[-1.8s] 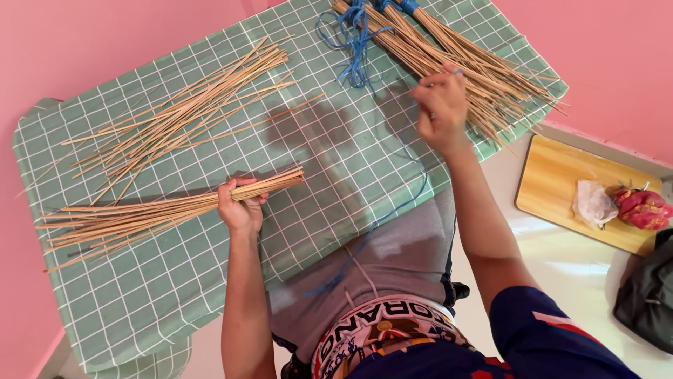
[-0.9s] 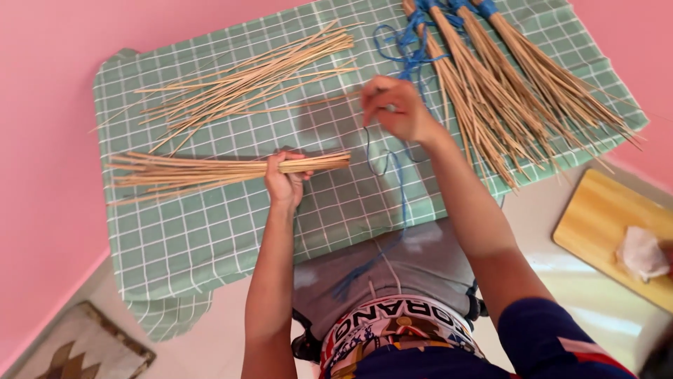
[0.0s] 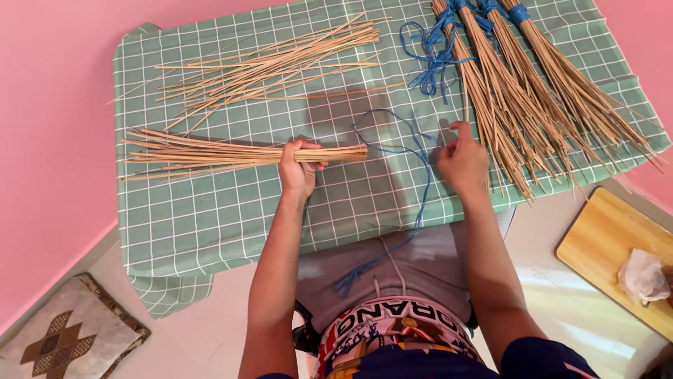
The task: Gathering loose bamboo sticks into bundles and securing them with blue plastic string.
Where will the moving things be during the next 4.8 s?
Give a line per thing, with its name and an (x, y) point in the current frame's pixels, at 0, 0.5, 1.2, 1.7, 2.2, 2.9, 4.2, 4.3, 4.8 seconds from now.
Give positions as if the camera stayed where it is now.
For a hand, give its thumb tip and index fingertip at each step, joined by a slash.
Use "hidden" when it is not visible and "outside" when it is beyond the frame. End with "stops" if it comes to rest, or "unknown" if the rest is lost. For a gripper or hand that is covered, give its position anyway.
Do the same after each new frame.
bundle of bamboo sticks: (247, 156) (246, 157) (242, 163) (247, 164) (210, 180) (235, 166) (266, 159) (254, 157) (260, 156)
length of blue plastic string: (423, 160) (404, 153) (401, 151) (395, 137) (371, 129) (374, 145) (377, 151) (367, 154) (362, 155)
left hand: (297, 142)/(318, 146) (293, 141)/(315, 143) (298, 133)/(318, 140) (291, 127)/(317, 129) (252, 129)/(280, 127) (269, 132)/(293, 136) (308, 125)/(335, 134) (297, 121)/(321, 131) (323, 138)/(336, 157)
right hand: (448, 150)/(451, 130) (418, 128)/(426, 111) (498, 85)/(522, 80) (418, 108)/(439, 100) (484, 104)/(492, 112) (437, 111)/(455, 117) (356, 151)/(386, 130) (357, 153)/(364, 145) (365, 118)/(362, 114)

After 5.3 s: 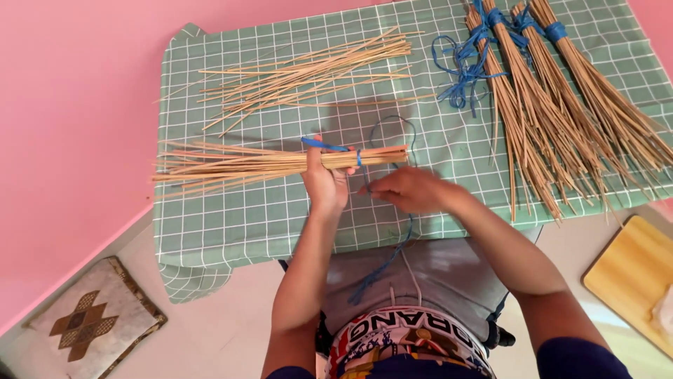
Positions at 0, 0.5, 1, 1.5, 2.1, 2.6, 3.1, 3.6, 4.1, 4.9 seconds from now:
bundle of bamboo sticks: (282, 163) (298, 154) (271, 157) (302, 157) (312, 155) (283, 154) (290, 150) (297, 141) (276, 135) (279, 127)
length of blue plastic string: (379, 174) (390, 171) (366, 136) (381, 169) (382, 174) (373, 180) (363, 149) (369, 162) (375, 169) (371, 181)
left hand: (315, 136)/(332, 152) (345, 148)/(362, 168) (317, 119)/(339, 127) (335, 135)/(353, 154) (346, 143)/(366, 162) (337, 149)/(354, 170) (319, 126)/(336, 139) (330, 124)/(349, 146) (342, 133)/(360, 158) (350, 140)/(363, 167)
right hand: (375, 195)/(370, 202) (400, 134)/(399, 128) (366, 196)/(360, 191) (407, 125)/(405, 126) (406, 129)/(399, 126) (395, 131)/(391, 127) (376, 181)/(366, 179) (388, 134)/(378, 130) (397, 138)/(396, 136) (413, 131)/(398, 129)

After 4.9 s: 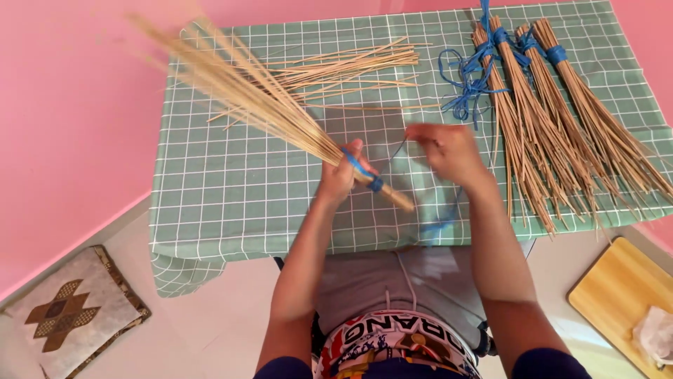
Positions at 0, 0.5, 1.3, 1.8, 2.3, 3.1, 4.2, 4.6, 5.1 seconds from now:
bundle of bamboo sticks: (289, 123) (274, 145) (270, 137) (290, 152) (309, 157) (293, 156) (286, 152) (313, 157) (308, 153)
length of blue plastic string: (375, 183) (363, 151) (359, 161) (379, 175) (384, 177) (379, 152) (386, 168) stops
left hand: (358, 141)/(369, 169) (323, 122)/(339, 140) (320, 123)/(341, 147) (358, 151)/(352, 159) (378, 169)/(363, 166) (374, 150)/(354, 148) (383, 164)/(368, 160) (377, 172)/(363, 161) (386, 167)/(368, 159)
right hand: (420, 137)/(406, 134) (372, 214)/(349, 205) (370, 216)/(347, 207) (403, 137)/(401, 139) (384, 152)/(378, 147) (406, 164)/(395, 162) (411, 154)/(409, 145) (414, 144)/(411, 147) (435, 162)/(430, 173)

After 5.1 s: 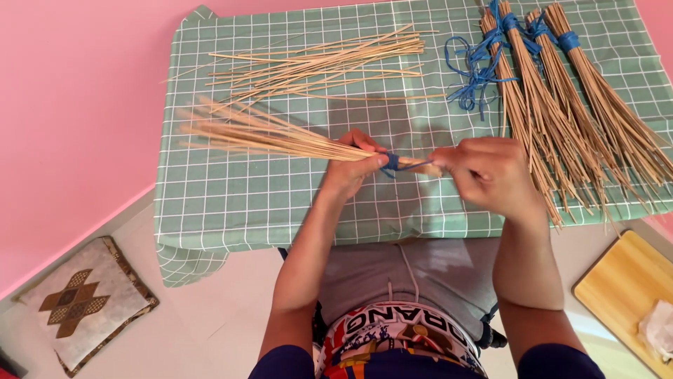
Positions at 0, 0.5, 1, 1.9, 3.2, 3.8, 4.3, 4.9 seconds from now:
bundle of bamboo sticks: (310, 145) (307, 148) (295, 146) (298, 146) (321, 155) (281, 141) (274, 149) (275, 160)
length of blue plastic string: (390, 162) (396, 150) (399, 167) (407, 167) (409, 158) (400, 150) (402, 152) (397, 151)
left hand: (390, 160)/(371, 151) (390, 152)/(370, 144) (394, 173)/(380, 159) (401, 167)/(399, 158) (397, 155)/(399, 145) (391, 142)/(386, 135) (389, 149)/(390, 143) (386, 150)/(388, 142)
right hand: (439, 154)/(434, 165) (402, 158)/(399, 159) (411, 163)/(418, 165) (409, 146)/(415, 143) (419, 154)/(430, 150) (399, 163)/(389, 164) (401, 150)/(408, 139) (404, 147)/(403, 141)

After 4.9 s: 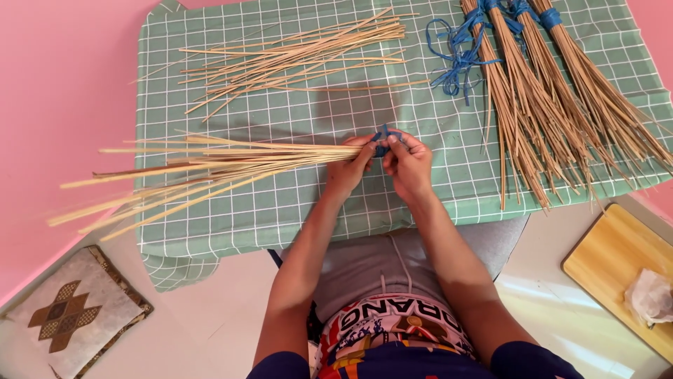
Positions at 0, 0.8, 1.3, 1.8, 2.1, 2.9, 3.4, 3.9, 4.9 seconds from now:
bundle of bamboo sticks: (258, 160) (262, 176) (265, 183) (261, 176) (260, 173) (271, 181) (271, 173) (266, 176) (262, 170)
length of blue plastic string: (383, 142) (380, 139) (379, 141) (377, 143) (377, 142) (366, 134) (368, 141) stops
left hand: (372, 142)/(373, 134) (371, 144)/(371, 133) (374, 146)/(368, 134) (374, 147)/(371, 137) (372, 145)/(370, 139) (362, 141)/(359, 128) (359, 138)/(355, 132) (365, 143)/(362, 138) (360, 137)/(361, 141)
right hand: (390, 138)/(389, 132) (387, 142)/(393, 131) (381, 145)/(381, 139) (379, 149)/(379, 144) (375, 150)/(376, 136) (367, 143)/(370, 114) (376, 137)/(383, 132) (370, 144)/(368, 134) (367, 145)/(369, 137)

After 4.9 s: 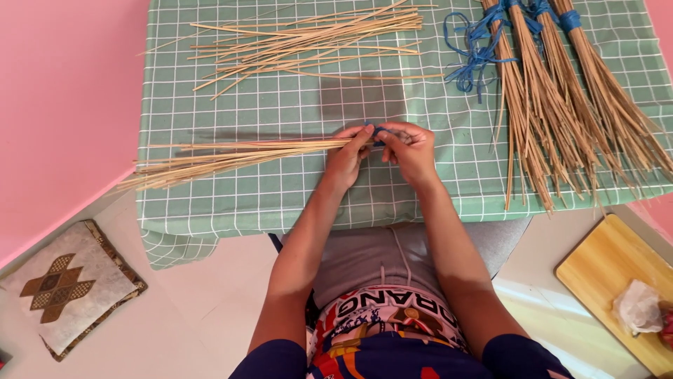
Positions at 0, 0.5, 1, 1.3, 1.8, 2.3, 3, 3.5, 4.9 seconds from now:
bundle of bamboo sticks: (271, 152) (270, 151) (268, 161) (266, 159) (269, 158) (268, 152) (277, 108) (404, 57) (619, 79)
length of blue plastic string: (380, 133) (377, 134) (377, 129) (382, 133) (384, 137) (378, 136) (373, 138) (374, 162) (588, 5)
left hand: (373, 125)/(373, 129) (373, 125)/(372, 128) (378, 128)/(377, 132) (377, 129)/(377, 137) (376, 129)/(378, 138) (368, 124)/(365, 127) (354, 103)/(352, 109) (400, 108)/(400, 129) (300, 145)/(308, 148)
right hand: (379, 134)/(381, 126) (374, 136)/(378, 127) (381, 134)/(377, 125) (381, 133)/(378, 126) (381, 141)/(385, 134) (387, 137)/(390, 136) (379, 147)/(385, 155) (449, 72)/(425, 53) (571, 43)/(596, 38)

